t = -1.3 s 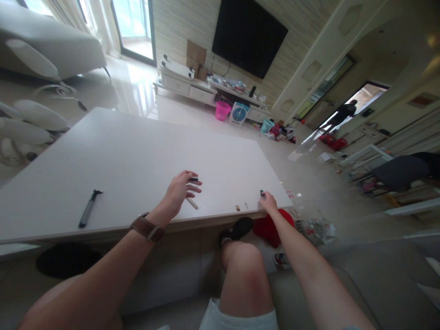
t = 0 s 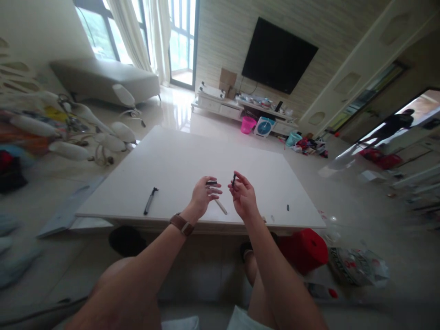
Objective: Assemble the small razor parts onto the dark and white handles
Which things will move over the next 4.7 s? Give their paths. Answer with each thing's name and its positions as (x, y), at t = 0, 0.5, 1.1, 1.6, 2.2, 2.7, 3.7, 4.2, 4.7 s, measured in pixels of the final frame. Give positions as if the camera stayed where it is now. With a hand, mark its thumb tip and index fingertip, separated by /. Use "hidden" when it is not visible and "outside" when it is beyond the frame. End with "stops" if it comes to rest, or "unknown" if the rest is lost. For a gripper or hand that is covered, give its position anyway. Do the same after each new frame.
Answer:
small black cylindrical piece: (212, 182) (217, 178) (229, 181) (228, 183) stops
small black cylindrical piece: (234, 180) (228, 179) (232, 184) (229, 187) stops
left hand: (212, 177)/(216, 179) (217, 174)/(220, 176) (230, 178)/(233, 179) (229, 185)/(231, 180) (231, 186)/(230, 181) (230, 186)/(230, 182) (227, 191)/(228, 182) (228, 190)/(229, 182) (230, 189)/(231, 182)
right hand: (234, 182)/(236, 173) (232, 177)/(234, 177) (232, 184)/(233, 185) (235, 183)/(234, 180) (231, 185)/(230, 181) stops

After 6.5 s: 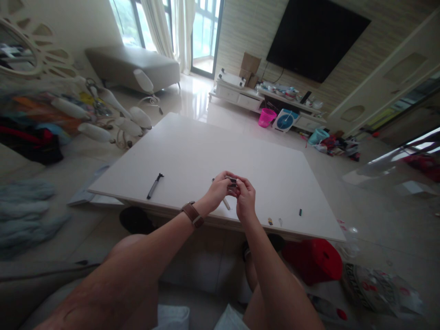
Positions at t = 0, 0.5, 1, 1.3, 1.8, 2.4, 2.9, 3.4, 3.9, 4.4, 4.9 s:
small black cylindrical piece: (300, 212) (300, 212) (300, 212) (300, 212) (290, 214) (266, 204) (239, 181) (245, 187) (245, 187) (241, 190) (237, 188)
left hand: (234, 183)/(235, 178) (233, 181)/(234, 177) (230, 176)/(231, 175) (231, 178)/(232, 177) (235, 181)/(235, 180) (236, 182)/(237, 180) (236, 180)/(237, 177) (246, 187)/(244, 186) (240, 185)/(238, 185) (237, 181)/(238, 173) (238, 177)/(238, 176)
right hand: (237, 180)/(234, 178) (241, 178)/(237, 176) (291, 215)/(292, 210) (294, 221)/(294, 213) (291, 218)/(290, 217) (269, 207)/(269, 207) (246, 183)/(239, 184) (247, 185)/(241, 181) (240, 188)/(234, 182) (244, 182)/(240, 182) (238, 186)/(237, 186)

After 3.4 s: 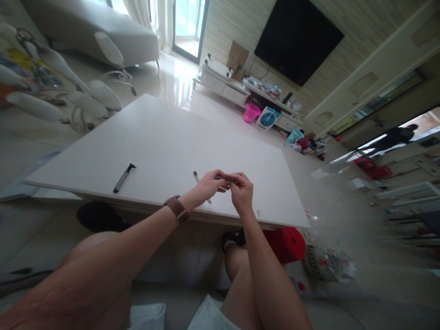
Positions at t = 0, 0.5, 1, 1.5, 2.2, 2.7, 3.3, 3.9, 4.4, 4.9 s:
small black cylindrical piece: (228, 181) (227, 181) (223, 184) (219, 182) (224, 181) (219, 179) (219, 179) (218, 179) (219, 179) (217, 181)
left hand: (229, 181)/(227, 181) (222, 179)/(221, 179) (220, 175)/(221, 167) (221, 171)/(221, 169) (223, 182)/(226, 167) (222, 172)/(224, 166) (221, 172)/(223, 167) (219, 172)/(220, 167) stops
right hand: (229, 179)/(224, 175) (223, 182)/(217, 176) (226, 176)/(223, 176) (221, 180)/(220, 180) (230, 179)/(228, 174) (221, 183)/(219, 180) (223, 179)/(221, 178) (216, 183)/(213, 182) (223, 181)/(218, 179) (224, 181)/(220, 178)

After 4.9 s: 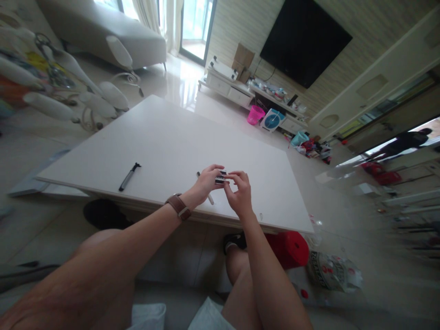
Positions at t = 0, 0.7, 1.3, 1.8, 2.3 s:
small black cylindrical piece: (222, 173) (220, 172) (223, 182) (217, 179) (149, 185)
small black cylindrical piece: (220, 178) (222, 177) (223, 185) (216, 183) (148, 189)
small black cylindrical piece: (220, 182) (223, 182) (223, 189) (214, 186) (147, 193)
left hand: (222, 176)/(224, 169) (222, 184)/(226, 170) (223, 181)/(224, 171) (209, 176)/(209, 166) (177, 169)/(179, 166)
right hand: (227, 182)/(223, 179) (229, 183)/(224, 176) (219, 188)/(218, 178) (210, 187)/(214, 176) (146, 195)/(146, 186)

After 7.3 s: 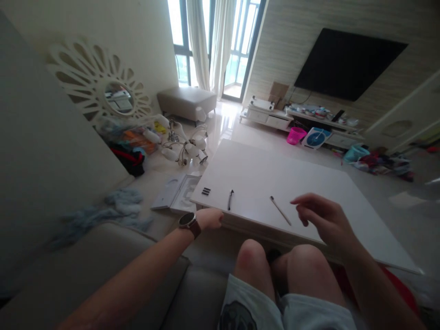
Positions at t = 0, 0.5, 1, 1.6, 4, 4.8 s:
left hand: (218, 225)/(221, 223) (222, 220)/(221, 220) (222, 223)/(222, 223) (220, 223)/(223, 224) (239, 202)/(243, 201) (242, 203)/(241, 203)
right hand: (297, 209)/(292, 206) (241, 205)/(238, 206) (245, 220)/(240, 220) (234, 230)/(229, 230) (212, 197)/(210, 196) (205, 195)/(207, 191)

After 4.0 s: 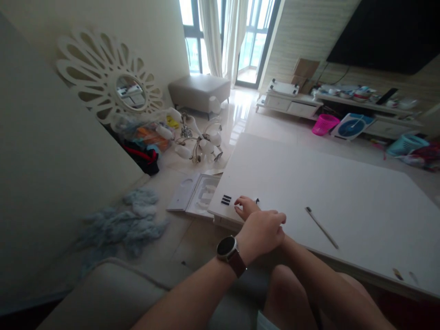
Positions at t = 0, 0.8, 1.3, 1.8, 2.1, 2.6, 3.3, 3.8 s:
small black cylindrical piece: (227, 197) (227, 197) (232, 200) (242, 206) (242, 206) (239, 200) (253, 212) (265, 198)
small black cylindrical piece: (226, 200) (226, 200) (233, 203) (242, 210) (241, 210) (239, 204) stops
small black cylindrical piece: (225, 203) (226, 202) (233, 207) (241, 213) (240, 213) (239, 208) stops
left hand: (279, 227)/(284, 224) (284, 229)/(282, 229) (285, 227)/(284, 226) (278, 241)/(277, 244) (280, 253)/(276, 254) (278, 257)/(276, 256) (268, 252)/(267, 250) (264, 221)/(261, 227)
right hand: (234, 208)/(233, 206) (225, 203)/(228, 198) (234, 208)/(234, 203) (240, 214)/(242, 208) (239, 215)/(242, 208) (240, 200)/(240, 202) (254, 214)/(254, 216) (265, 198)/(267, 201)

